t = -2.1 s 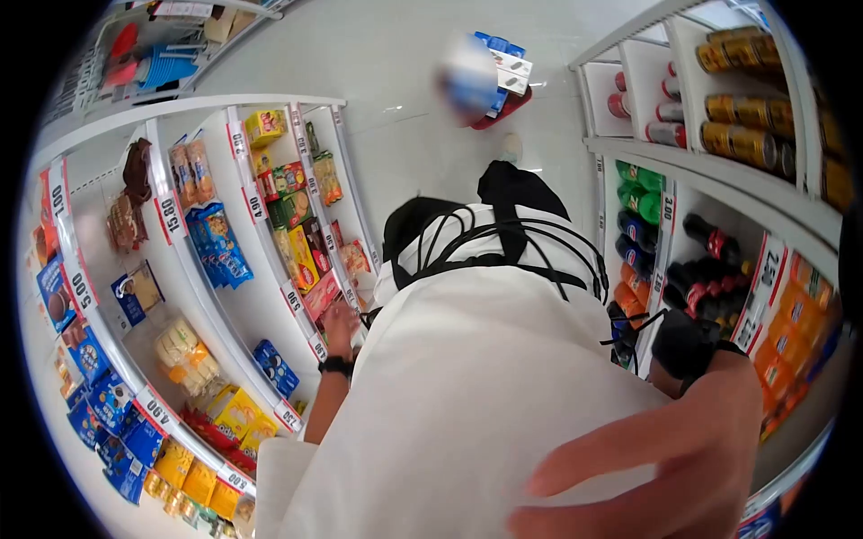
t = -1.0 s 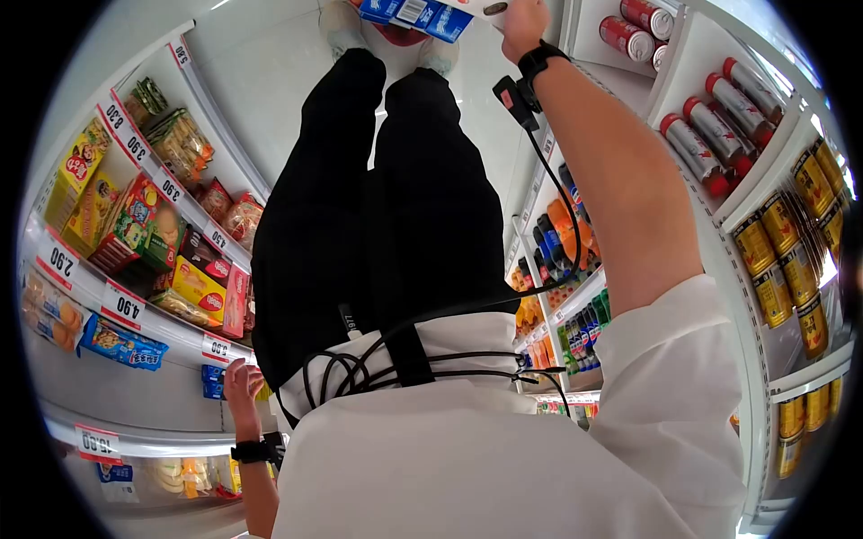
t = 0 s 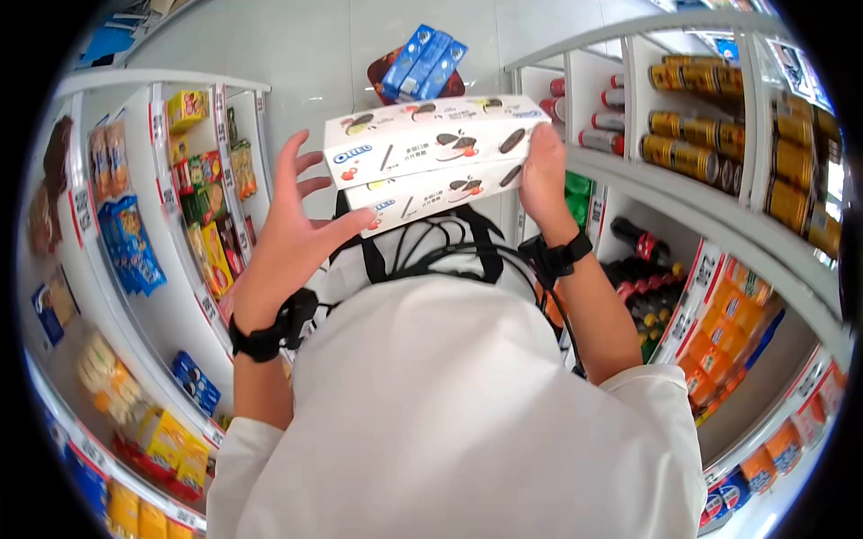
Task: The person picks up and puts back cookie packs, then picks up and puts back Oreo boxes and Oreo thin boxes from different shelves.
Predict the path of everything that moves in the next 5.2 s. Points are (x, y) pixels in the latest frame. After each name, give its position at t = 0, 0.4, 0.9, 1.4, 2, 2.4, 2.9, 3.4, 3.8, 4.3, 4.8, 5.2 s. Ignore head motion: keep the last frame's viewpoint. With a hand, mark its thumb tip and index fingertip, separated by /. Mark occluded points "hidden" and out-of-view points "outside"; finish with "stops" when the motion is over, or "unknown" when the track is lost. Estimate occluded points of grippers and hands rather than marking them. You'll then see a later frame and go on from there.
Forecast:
pair of white and blue Oreo Thins boxes: (434, 159) (435, 330) (350, 437) (332, 473) (317, 494) (323, 490) (328, 480) (283, 416) (220, 348) (196, 341) (196, 333) (194, 328)
left hand: (369, 209)/(308, 135) (391, 372)/(321, 324) (301, 439)/(294, 413) (314, 472)/(300, 449) (295, 499)/(290, 450) (279, 482)/(282, 453) (268, 475)/(277, 436) (234, 404)/(240, 387) (212, 391)/(213, 378) (202, 377)/(200, 371) (212, 359)/(203, 358) (216, 350)/(198, 357)
right hand: (539, 115)/(510, 113) (556, 278)/(513, 232) (404, 434)/(413, 379) (353, 463)/(322, 468) (308, 499)/(294, 470) (315, 494)/(309, 471) (316, 490)/(309, 453) (291, 428)/(288, 399) (300, 318)/(297, 309) (239, 295)/(244, 285) (268, 289)/(271, 276) (323, 274)/(319, 264)

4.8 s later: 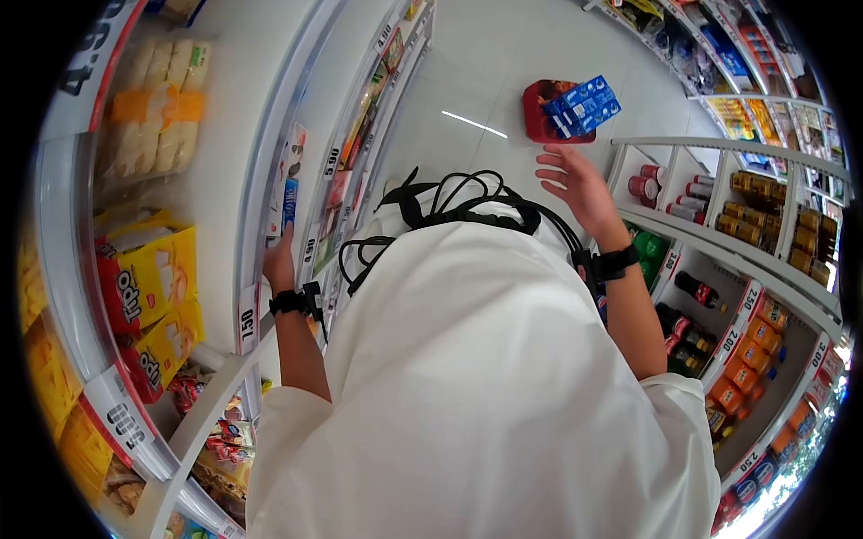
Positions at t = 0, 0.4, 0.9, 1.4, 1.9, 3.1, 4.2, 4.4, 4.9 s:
pair of white and blue Oreo Thins boxes: (287, 182) (282, 179) (277, 182) (275, 174) (273, 162) (263, 159) (259, 166) (259, 168) (248, 160)
left hand: (291, 222)/(269, 218) (299, 217)/(257, 217) (305, 220)/(259, 215) (294, 209)/(263, 210) (277, 239)/(282, 237) (250, 222)/(263, 217) (257, 238)/(274, 224) (257, 236)/(273, 224) (238, 239)/(249, 228)
right hand: (568, 147)/(546, 146) (591, 173)/(572, 169) (497, 173)/(487, 172) (363, 177)/(360, 173) (322, 153)/(323, 139) (284, 148)/(289, 130) (271, 189)/(276, 155) (273, 190)/(279, 155) (269, 162)/(275, 130)

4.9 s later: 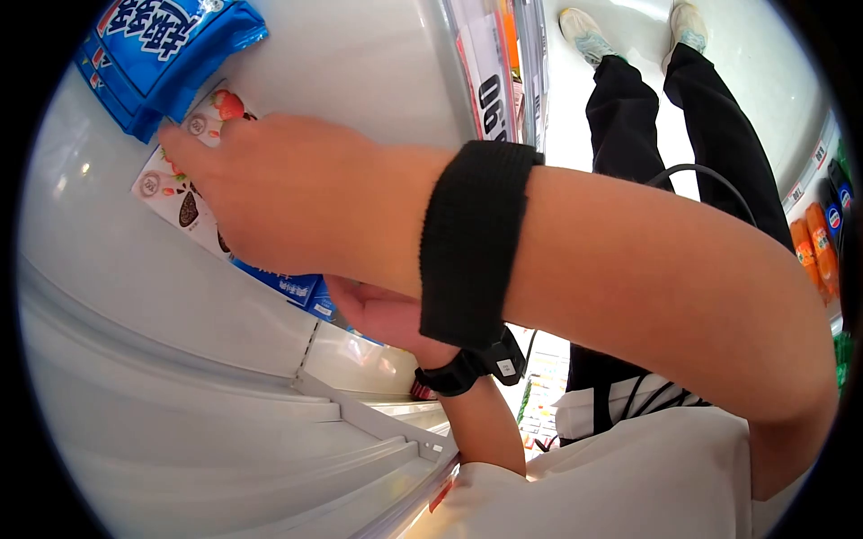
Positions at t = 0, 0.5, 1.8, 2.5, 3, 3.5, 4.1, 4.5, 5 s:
pair of white and blue Oreo Thins boxes: (236, 202) (224, 194) (200, 183) (209, 181) (200, 183) stops
left hand: (344, 280)/(352, 245) (316, 267)/(328, 220) (274, 244)/(279, 215) (265, 233)/(269, 199) (276, 237)/(282, 207) (282, 230)/(292, 213) (288, 229)/(295, 206) (305, 248)/(310, 221) (415, 341)/(415, 294)
right hand: (246, 209)/(197, 139) (215, 206)/(188, 136) (221, 201)/(194, 160) (230, 186)/(197, 152) (185, 189)/(162, 159) (163, 181)/(143, 150) (178, 196)/(151, 153) (225, 220)/(191, 173) (299, 381)/(295, 372)

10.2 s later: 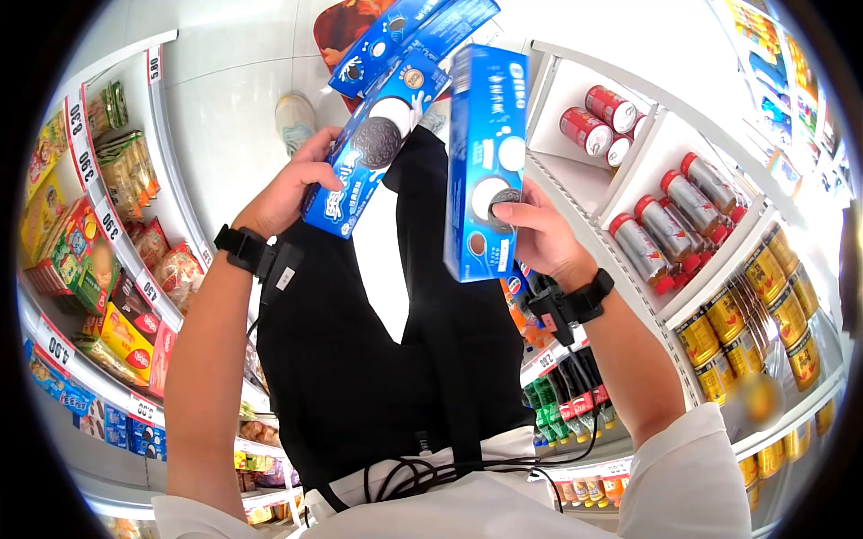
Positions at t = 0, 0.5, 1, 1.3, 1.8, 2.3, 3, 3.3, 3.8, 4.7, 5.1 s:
blue Oreo box: (375, 141) (387, 142) (380, 136) (390, 139) (375, 150) (353, 165) (348, 188) (346, 189) (368, 165) (251, 169) (240, 169)
blue Oreo box: (487, 164) (478, 161) (452, 154) (446, 157) (420, 175) (398, 192) (402, 209) (399, 209) (402, 203) (286, 163) (281, 158)
blue Oreo box: (449, 30) (449, 30) (449, 30) (449, 30) (449, 30) (449, 30) (449, 30) (449, 30) (449, 30) (423, 51) (426, 56)
left hand: (340, 174)/(361, 137) (357, 173)/(373, 130) (352, 180)/(363, 132) (358, 183)/(376, 136) (349, 162)/(374, 132) (325, 141)/(368, 145) (359, 189)/(369, 159) (361, 181)/(372, 151) (392, 251)/(383, 135) (287, 168)/(258, 130) (281, 166)/(244, 122)
right hand: (490, 211)/(471, 169) (473, 180)/(464, 151) (480, 142)/(439, 140) (451, 163)/(429, 144) (410, 198)/(407, 153) (379, 230)/(380, 172) (391, 258)/(383, 192) (388, 256)/(383, 190) (374, 259)/(376, 195) (424, 20)/(466, 40) (412, 46)/(449, 49)

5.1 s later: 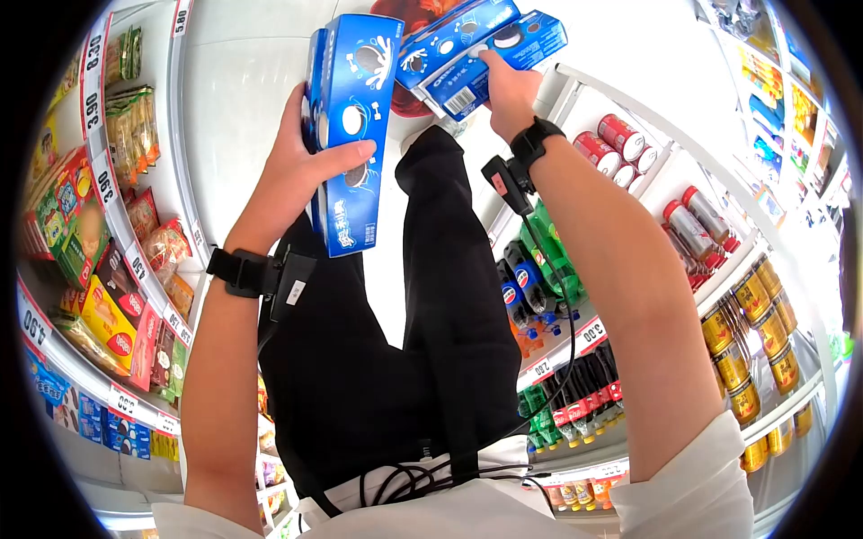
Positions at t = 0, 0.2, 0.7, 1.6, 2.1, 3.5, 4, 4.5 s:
blue Oreo box: (317, 132) (295, 131) (264, 174) (319, 357) (268, 412) (251, 534) (251, 526) (231, 521)
blue Oreo box: (356, 132) (335, 134) (297, 176) (294, 367) (253, 419) (260, 537) (261, 530) (242, 521)
blue Oreo box: (492, 65) (487, 78) (435, 139) (413, 338) (327, 410) outside outside outside
left hand: (376, 139)/(311, 84) (352, 143)/(297, 83) (311, 191)/(282, 127) (290, 383)/(298, 348) (261, 438)/(254, 401) outside/(234, 526) outside/(227, 516) (252, 532)/(205, 512)
right hand: (481, 52)/(508, 62) (480, 71)/(497, 73) (433, 144)/(439, 132) (425, 376)/(379, 313) (340, 432)/(302, 402) outside outside outside

